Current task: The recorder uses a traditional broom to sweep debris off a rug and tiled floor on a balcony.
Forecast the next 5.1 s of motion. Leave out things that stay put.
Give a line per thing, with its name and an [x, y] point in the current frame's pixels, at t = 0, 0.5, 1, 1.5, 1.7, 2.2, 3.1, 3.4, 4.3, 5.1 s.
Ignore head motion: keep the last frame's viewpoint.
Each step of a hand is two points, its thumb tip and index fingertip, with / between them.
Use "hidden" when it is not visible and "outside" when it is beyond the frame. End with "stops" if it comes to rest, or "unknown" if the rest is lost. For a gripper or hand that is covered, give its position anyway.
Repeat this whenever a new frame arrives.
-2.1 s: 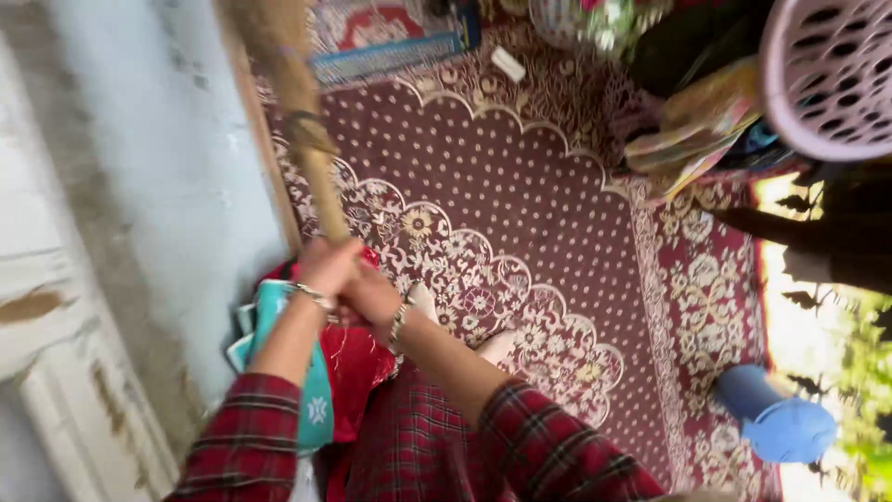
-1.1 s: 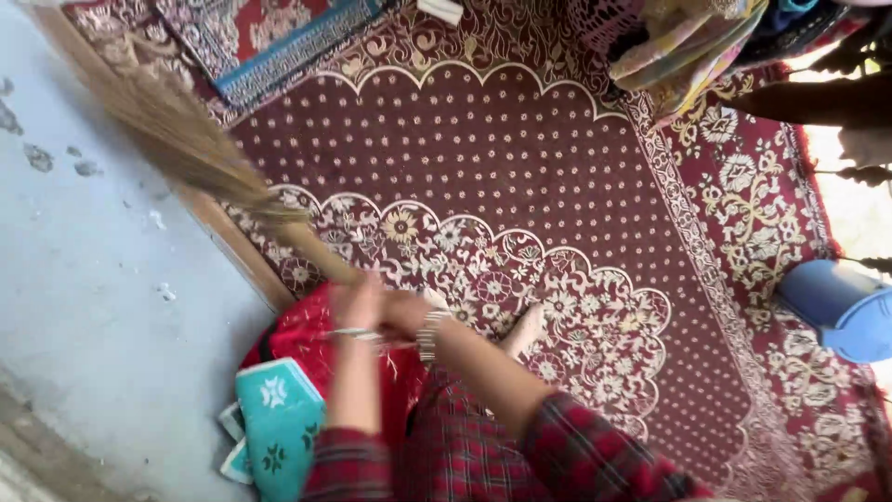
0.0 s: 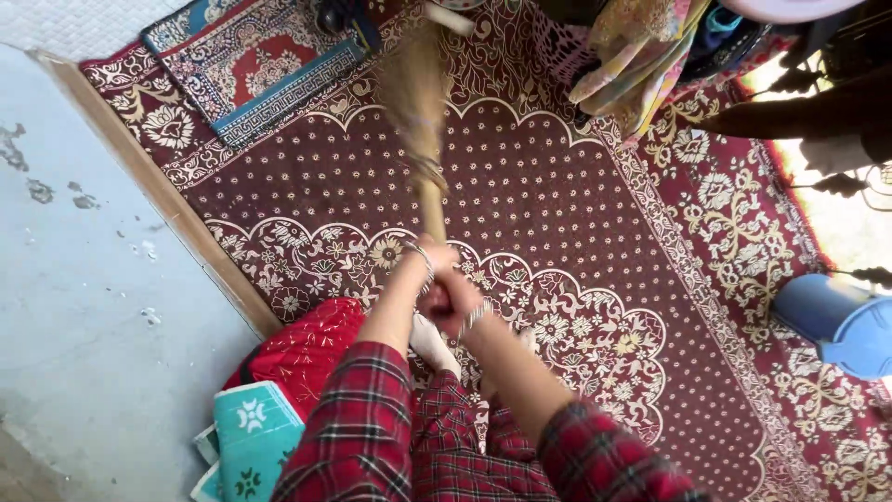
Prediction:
straw broom with pink-tipped handle: [425, 160] [374, 270] [530, 303] [381, 197] [460, 171] [399, 307] [437, 361] [627, 314] [648, 371] [878, 342]
left hand: [454, 259]/[438, 256] [403, 415]/[388, 411] [494, 412]/[483, 408] [441, 317]/[433, 307] [486, 258]/[481, 262] [434, 454]/[427, 441] [490, 460]/[483, 469] [615, 414]/[610, 419] [631, 434]/[627, 451] [886, 341]/[874, 354]
right hand: [430, 266]/[439, 277] [359, 456]/[359, 454] [463, 401]/[453, 415] [428, 365]/[440, 356] [459, 277]/[464, 296] [402, 486]/[405, 472] [466, 490]/[470, 495] [618, 430]/[619, 442] [670, 478]/[668, 492] [860, 432]/[850, 426]

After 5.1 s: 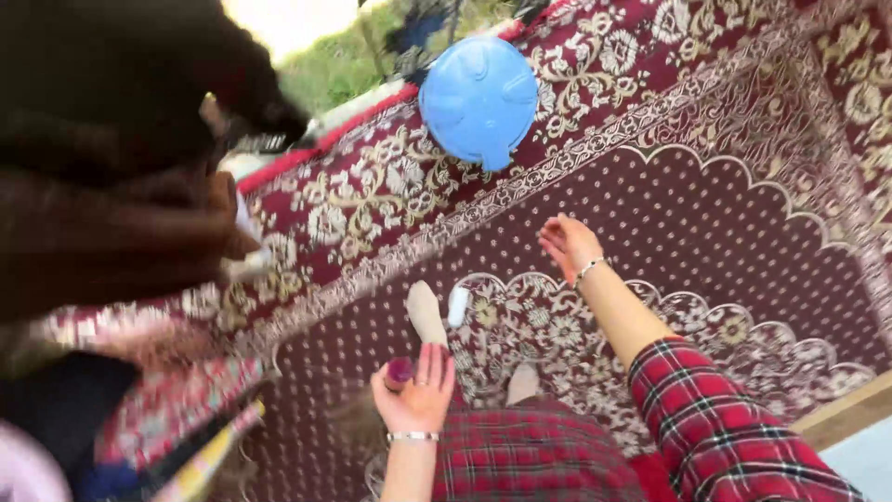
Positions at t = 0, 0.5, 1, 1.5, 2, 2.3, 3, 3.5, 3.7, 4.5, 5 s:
straw broom with pink-tipped handle: [374, 411] [436, 269] [445, 257] [440, 254] [453, 248] [453, 257] [457, 256] [434, 283] [395, 319] [401, 257] [456, 280]
blue plastic bin with lid: [478, 102] [479, 99] [559, 94] [549, 113] [549, 113] [549, 113] [545, 91] [547, 100] stops
small white plastic tube: [457, 305] [457, 305] [457, 305] [457, 305] [493, 252] [520, 211] [610, 78] hidden hidden hidden hidden
left hand: [386, 364]/[405, 362] [439, 243]/[452, 242] [450, 234]/[471, 228] [435, 230]/[457, 226] [461, 223]/[482, 220] [456, 228]/[482, 225] [465, 217]/[484, 222] [450, 252]/[478, 261] [426, 310]/[454, 320] [498, 331]/[469, 312] [474, 384]/[477, 390]
right hand: [559, 220]/[551, 225] [532, 127]/[533, 116] [567, 149]/[570, 130] [470, 267]/[467, 259] [464, 265]/[472, 261] [534, 200]/[542, 192] [598, 93]/[604, 59] [524, 215]/[505, 236] [437, 292]/[434, 310] [493, 367]/[501, 370] [448, 424]/[450, 424]

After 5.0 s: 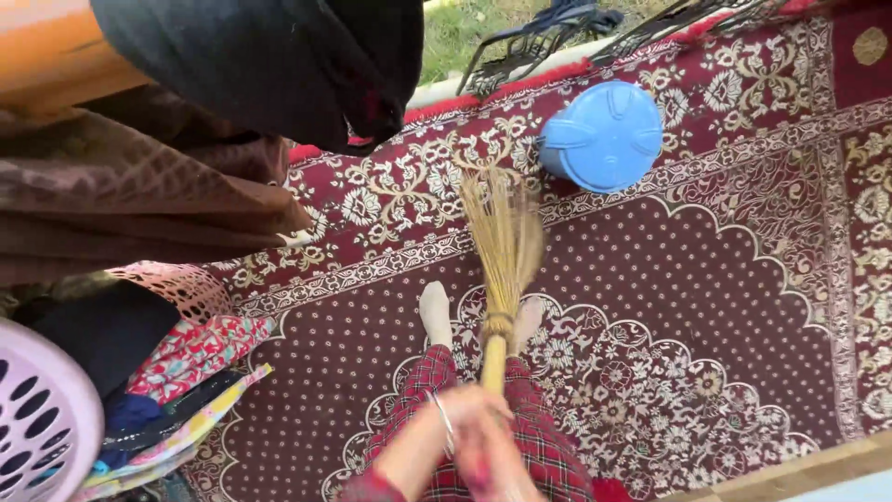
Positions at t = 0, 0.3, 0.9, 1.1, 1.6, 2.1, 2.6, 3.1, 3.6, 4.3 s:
straw broom with pink-tipped handle: [500, 307] [422, 253] [430, 259] [479, 327] [537, 475] outside [382, 493] [384, 446] outside outside
left hand: [504, 407]/[502, 411] [470, 363]/[461, 353] [461, 357]/[455, 351] [505, 445]/[494, 432] outside outside outside [260, 476]/[264, 474] outside outside
right hand: [471, 437]/[472, 437] [442, 374]/[434, 359] [447, 381]/[445, 390] [481, 452]/[481, 452] outside outside outside [281, 497]/[274, 501] outside outside

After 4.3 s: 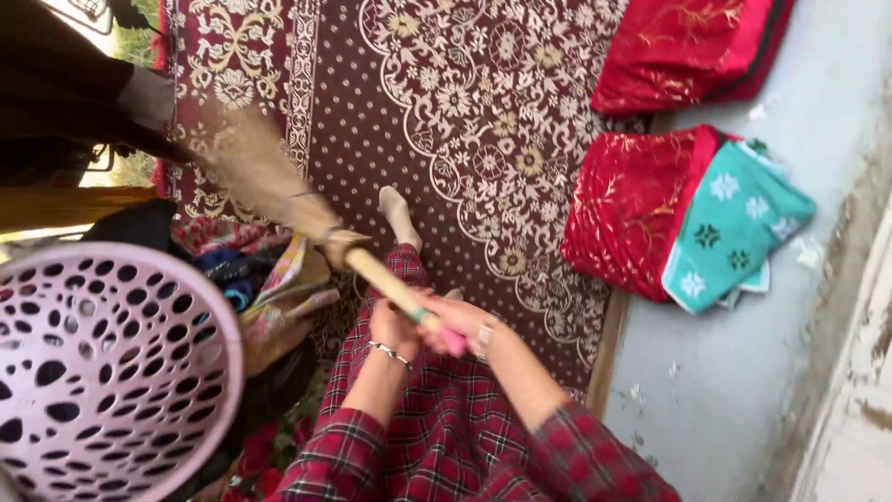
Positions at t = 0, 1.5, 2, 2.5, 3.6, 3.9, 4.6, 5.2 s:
straw broom with pink-tipped handle: [328, 234] [364, 263] [460, 266] [323, 252] [472, 229] [484, 238] [538, 281] [517, 192]
left hand: [398, 292]/[419, 289] [336, 365]/[349, 361] [371, 353]/[385, 353] [361, 351]/[375, 355] [393, 343]/[402, 348] [398, 346]/[407, 352] [432, 328]/[440, 336] [445, 290]/[451, 297]
right hand: [423, 297]/[417, 319] [359, 330]/[357, 355] [492, 359]/[478, 374] [384, 317]/[381, 338] [505, 325]/[489, 339] [443, 297]/[440, 299] [495, 315]/[482, 329] [544, 285]/[526, 296]

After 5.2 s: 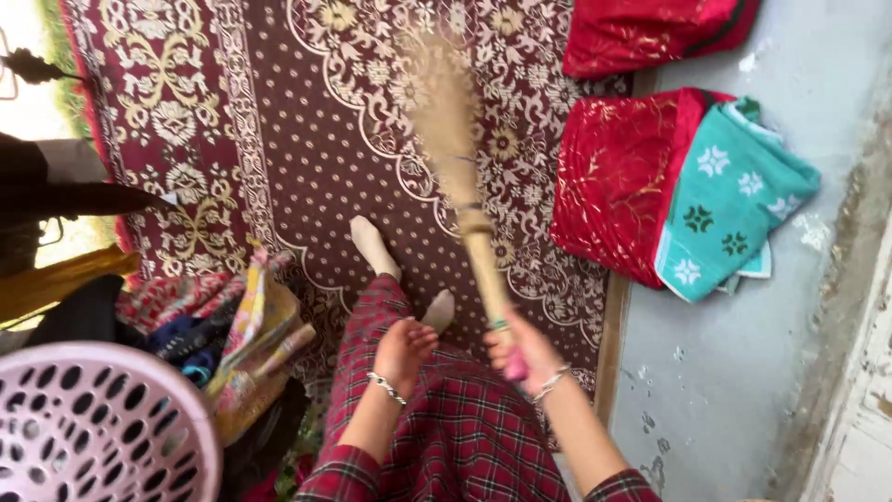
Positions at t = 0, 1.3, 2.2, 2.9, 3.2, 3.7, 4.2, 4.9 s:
straw broom with pink-tipped handle: [468, 206] [266, 57] outside outside outside outside outside outside
left hand: [409, 320]/[417, 327] [273, 193]/[299, 202] [362, 63]/[380, 65] outside outside outside outside outside
right hand: [510, 308]/[493, 320] [297, 141]/[302, 155] outside outside outside outside outside outside

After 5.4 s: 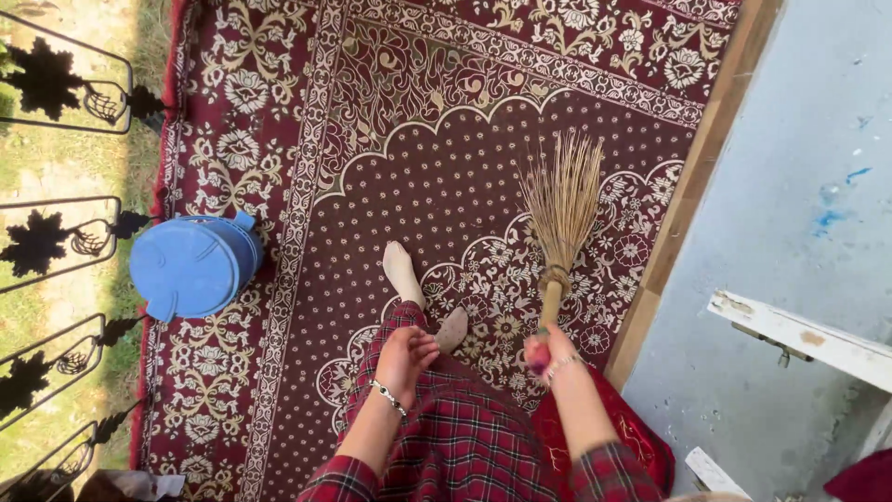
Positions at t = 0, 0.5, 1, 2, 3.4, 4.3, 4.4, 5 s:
straw broom with pink-tipped handle: [557, 268] [322, 142] [486, 169] [410, 52] outside outside outside outside
left hand: [412, 328]/[420, 333] [358, 271]/[367, 276] [343, 273]/[353, 277] [398, 181]/[412, 176] [258, 127]/[270, 132] [302, 106]/[319, 111] [314, 80]/[329, 86] outside
right hand: [548, 322]/[536, 327] [409, 250]/[403, 260] [435, 231]/[417, 246] [431, 132]/[421, 155] outside [301, 33]/[313, 42] [337, 25]/[349, 32] outside

